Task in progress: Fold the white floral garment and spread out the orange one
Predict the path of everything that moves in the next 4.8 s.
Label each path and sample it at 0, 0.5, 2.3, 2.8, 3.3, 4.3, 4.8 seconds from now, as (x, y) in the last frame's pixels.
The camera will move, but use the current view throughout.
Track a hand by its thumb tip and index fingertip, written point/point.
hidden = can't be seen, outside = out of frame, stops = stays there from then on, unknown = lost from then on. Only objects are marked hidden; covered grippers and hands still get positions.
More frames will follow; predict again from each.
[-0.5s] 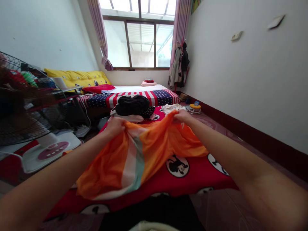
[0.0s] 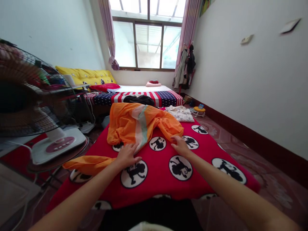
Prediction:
orange jacket with pink and teal stripes: (139, 127) (142, 144) (153, 139) (153, 136) (146, 154) (144, 155) (142, 149)
left hand: (140, 156)/(140, 144) (153, 173)/(152, 175) (121, 147)/(119, 142) (110, 133)/(114, 131) (105, 168)/(107, 164) (129, 136)/(129, 134) (127, 134)/(128, 134)
right hand: (172, 144)/(170, 138) (163, 135)/(158, 138) (186, 139)/(187, 132) (189, 134)/(187, 132) (183, 161)/(185, 162) (186, 142)/(186, 142) (170, 124)/(170, 127)

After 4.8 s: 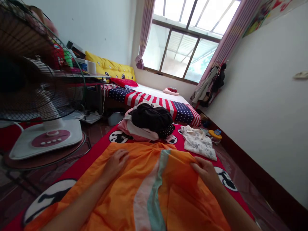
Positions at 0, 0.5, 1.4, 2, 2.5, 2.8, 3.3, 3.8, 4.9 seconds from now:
orange jacket with pink and teal stripes: (142, 191) (134, 198) (130, 209) (136, 221) (140, 208) (144, 199) (144, 196) (144, 200) (143, 201)
left hand: (128, 155)/(130, 153) (126, 153)/(128, 154) (106, 146)/(108, 141) (133, 170)/(147, 171) unknown
right hand: (191, 167)/(189, 170) (179, 176)/(176, 170) outside (216, 218)/(199, 212) (235, 190)/(232, 191) (202, 178)/(197, 165) (171, 214)/(165, 214) (195, 139)/(198, 136) (161, 183)/(163, 184)

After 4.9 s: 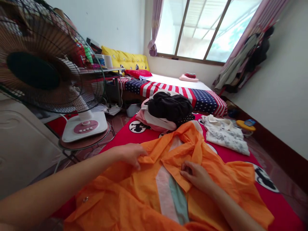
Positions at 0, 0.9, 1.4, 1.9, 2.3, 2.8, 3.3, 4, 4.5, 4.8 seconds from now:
orange jacket with pink and teal stripes: (164, 186) (160, 187) (161, 185) (160, 184) (160, 187) (160, 189) (162, 187) (163, 184) (169, 183) (167, 180)
left hand: (140, 167)/(145, 160) (165, 159)/(166, 149) stops
right hand: (181, 172)/(183, 174) (203, 144)/(206, 147) (260, 185)/(265, 186) unknown

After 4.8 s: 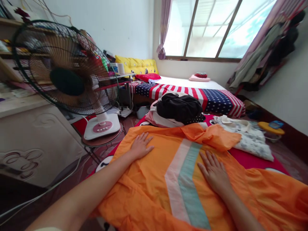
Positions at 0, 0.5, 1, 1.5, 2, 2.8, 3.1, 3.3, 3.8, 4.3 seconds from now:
left hand: (153, 146)/(152, 137) (143, 132)/(144, 123) (146, 176)/(145, 177) (131, 160)/(127, 167) (132, 165)/(135, 165) (140, 158)/(141, 154) (139, 128)/(138, 127) (137, 128)/(137, 122) (154, 151)/(158, 143) (139, 166)/(146, 153)

